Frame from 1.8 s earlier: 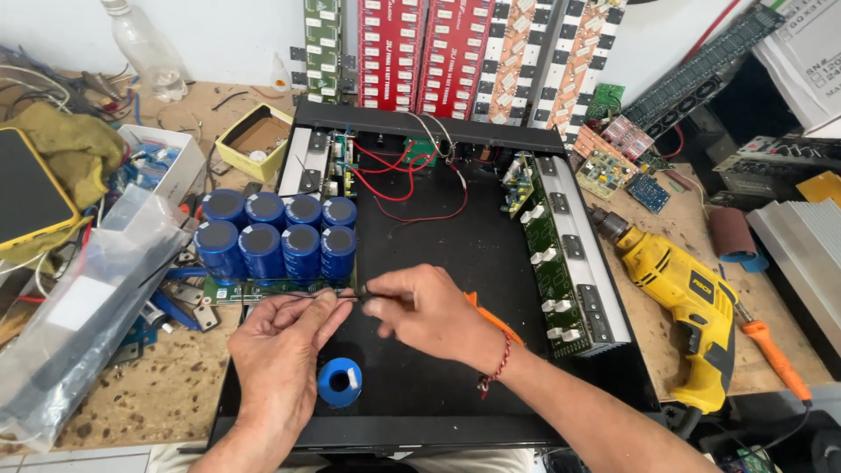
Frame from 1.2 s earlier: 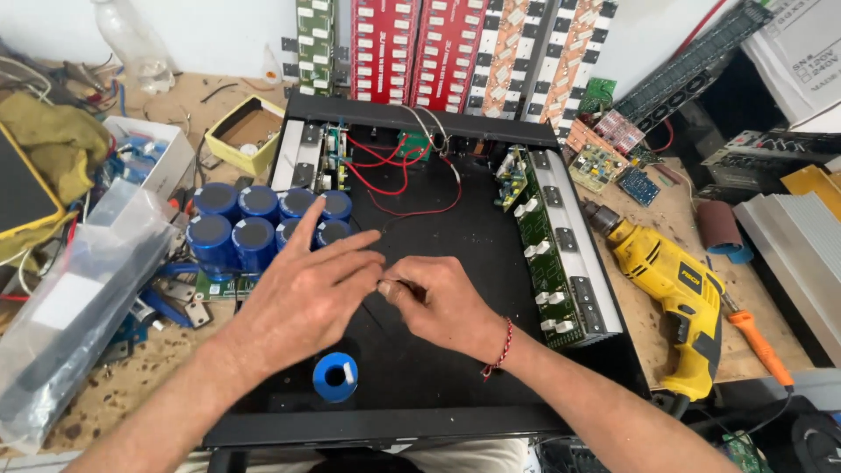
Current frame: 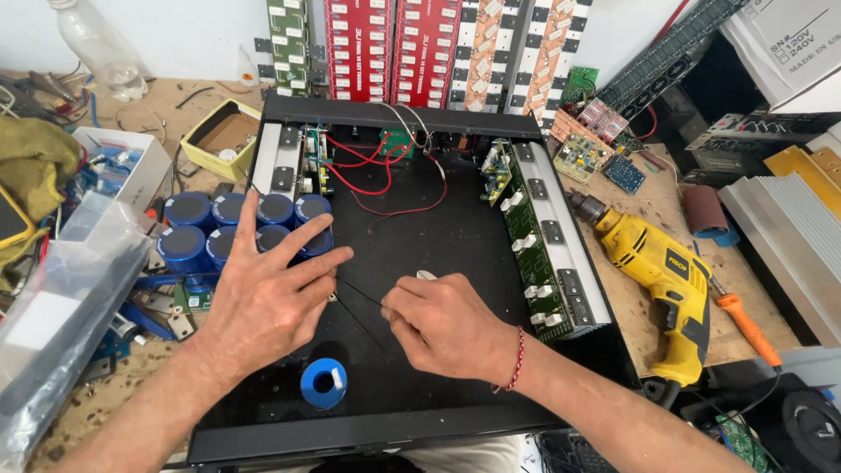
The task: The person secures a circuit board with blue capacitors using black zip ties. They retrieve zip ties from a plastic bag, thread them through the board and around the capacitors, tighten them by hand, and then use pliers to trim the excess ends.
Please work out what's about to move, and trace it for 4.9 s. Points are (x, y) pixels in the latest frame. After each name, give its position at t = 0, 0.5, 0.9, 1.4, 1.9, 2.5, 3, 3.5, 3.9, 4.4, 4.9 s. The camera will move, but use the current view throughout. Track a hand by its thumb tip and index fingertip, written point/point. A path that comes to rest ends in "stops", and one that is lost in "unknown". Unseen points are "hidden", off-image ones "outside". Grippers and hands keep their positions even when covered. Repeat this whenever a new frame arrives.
circuit board with blue capacitors: (244, 246) (245, 247) (244, 249) (245, 246) (245, 248) (250, 250) (223, 258) (221, 251) (206, 252) stops
black zip tie: (360, 292) (367, 290) (368, 272) (371, 287) (372, 292) (352, 297) hidden hidden hidden hidden hidden
left hand: (336, 279)/(323, 288) (318, 297)/(356, 254) (321, 284)/(349, 238) (321, 275)/(331, 282) (312, 275)/(357, 223) (289, 294)/(334, 214) (238, 298)/(306, 234) (246, 297)/(308, 252) (253, 316)/(310, 287) (252, 289)/(266, 322) (250, 293)/(266, 322)
right hand: (394, 308)/(399, 316) (405, 306)/(406, 312) (417, 290)/(415, 297) (414, 303)/(420, 313) (399, 319)/(419, 297) (375, 317)/(408, 328) (301, 350)/(329, 345) (289, 345)/(277, 339) (296, 352)/(273, 346) (302, 350)/(283, 362) (324, 361)/(305, 381)

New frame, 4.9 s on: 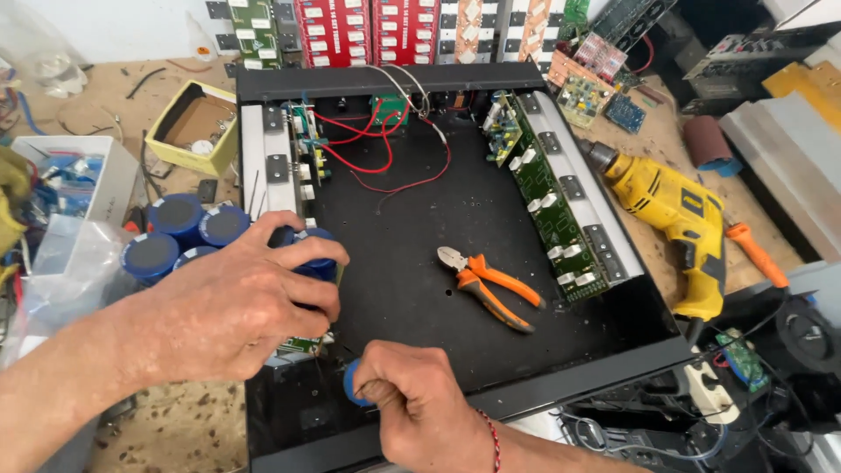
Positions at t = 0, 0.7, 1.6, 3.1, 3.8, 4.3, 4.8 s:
circuit board with blue capacitors: (234, 269) (267, 288) (361, 320) (488, 295) (483, 296) (483, 290) (493, 344)
left hand: (290, 311)/(312, 340) (332, 309)/(326, 306) (363, 213)/(386, 271) (583, 348)/(574, 366) (585, 348)/(554, 360) (591, 336)/(552, 347) (558, 329)/(576, 341)
right hand: (388, 373)/(376, 401) (401, 278)/(398, 301) (360, 158)/(358, 190) unknown

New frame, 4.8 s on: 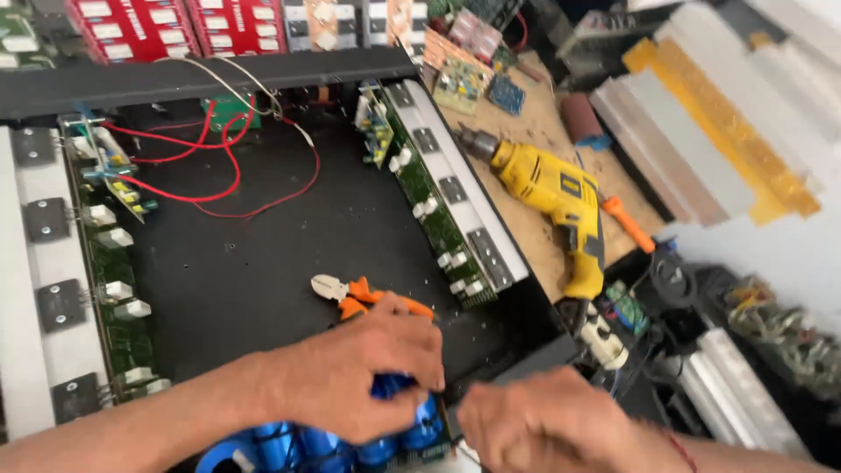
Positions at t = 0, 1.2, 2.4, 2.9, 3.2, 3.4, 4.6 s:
circuit board with blue capacitors: (335, 434) (338, 413) (313, 383) (309, 380) (310, 376) (313, 375) (314, 367)
left hand: (418, 387)/(436, 401) outside/(339, 375) (262, 422)/(321, 382) (274, 441)/(277, 318) (269, 426)/(268, 311) (275, 427)/(266, 314) (263, 426)/(264, 323)
right hand: (500, 472)/outside (460, 409)/(494, 308) (361, 406)/(356, 329) (374, 397)/(339, 305) (397, 382)/(357, 303) (396, 382)/(358, 302) (389, 345)/(379, 350)

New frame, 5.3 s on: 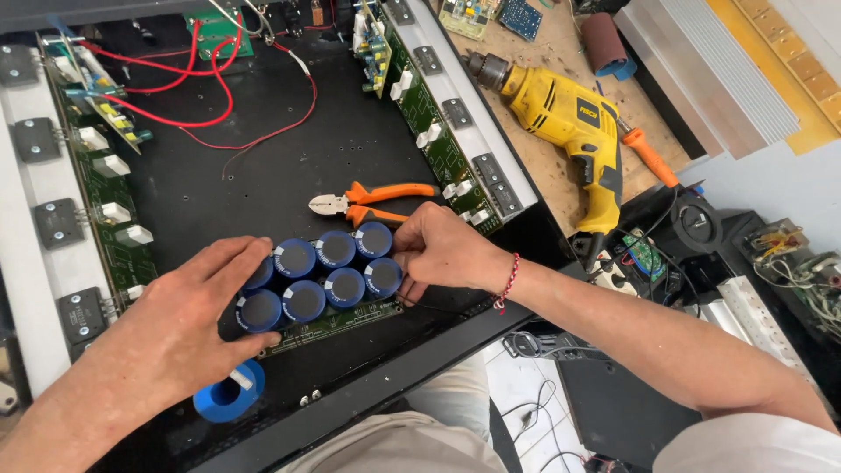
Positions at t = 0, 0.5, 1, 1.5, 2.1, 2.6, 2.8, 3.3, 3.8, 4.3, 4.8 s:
circuit board with blue capacitors: (318, 285) (321, 291) (326, 290) (325, 282) (326, 292) (317, 292) (321, 291) (326, 297) (331, 299) (303, 328) (239, 293)
left hand: (272, 339)/(270, 242) (309, 353)/(293, 247) (383, 306)/(394, 239) (380, 302)/(394, 233) (312, 251)/(339, 181) (223, 289)/(244, 240) (230, 291)/(242, 245) (317, 367)/(289, 245) (325, 344)/(317, 231) (353, 343)/(330, 243) (296, 267)/(231, 233)
right hand: (401, 264)/(393, 284) (395, 306)/(398, 304) (431, 302)/(450, 290) (436, 297)/(451, 292) (422, 241)/(421, 260) (395, 264)/(389, 261) (397, 265)/(390, 269) (411, 217)/(400, 220) (413, 202)/(409, 199) (391, 246)/(383, 208) (421, 134)/(405, 114)

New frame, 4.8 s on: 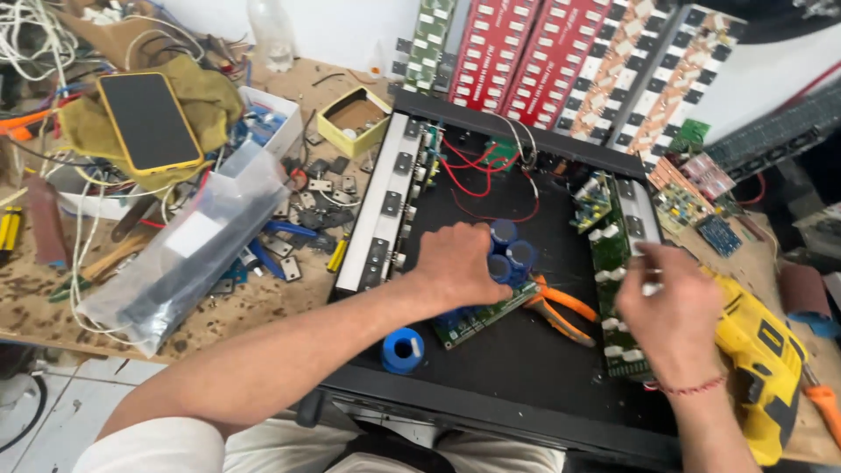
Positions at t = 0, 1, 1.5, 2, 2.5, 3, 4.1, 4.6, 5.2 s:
circuit board with blue capacitors: (484, 282) (479, 263) (469, 249) outside outside outside outside outside outside
blue-handled cutters: (273, 243) (413, 219) (622, 184) outside outside outside outside outside outside
left hand: (510, 292)/(480, 253) (484, 246)/(482, 225) (494, 235)/(460, 229) outside/(295, 365) outside outside outside outside outside
right hand: (640, 258)/(634, 242) (252, 254)/(262, 234) (593, 199)/(582, 220) outside outside outside outside outside outside

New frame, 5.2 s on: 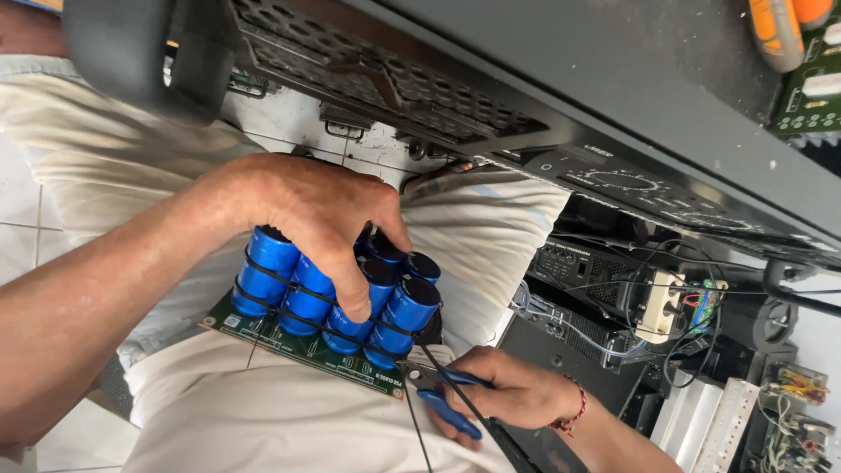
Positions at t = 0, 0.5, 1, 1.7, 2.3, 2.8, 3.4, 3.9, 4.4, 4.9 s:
circuit board with blue capacitors: (331, 309) (333, 311) (333, 305) (336, 308) (336, 309) (338, 259) (291, 263) (337, 290) (357, 288) (358, 289)
blue-handled cutters: (440, 392) (443, 399) (460, 368) (449, 365) (446, 371) (452, 331) (487, 275) (395, 330) (410, 332) (405, 330)
left hand: (358, 316)/(378, 307) (353, 322)/(375, 311) (356, 314)/(388, 305) (358, 316)/(386, 304) (360, 316)/(393, 284) (330, 270)/(351, 180) (297, 238)/(279, 171) (386, 305)/(355, 261) (403, 305)/(397, 248) (402, 311)/(414, 225)
right hand: (452, 391)/(452, 435) (432, 402)/(470, 445) (485, 389)/(474, 413) (467, 378)/(473, 406) (444, 377)/(473, 424) (420, 387)/(439, 349) (474, 290)/(458, 301) (392, 353)/(437, 364) (404, 357)/(438, 374) (405, 359)/(414, 377)

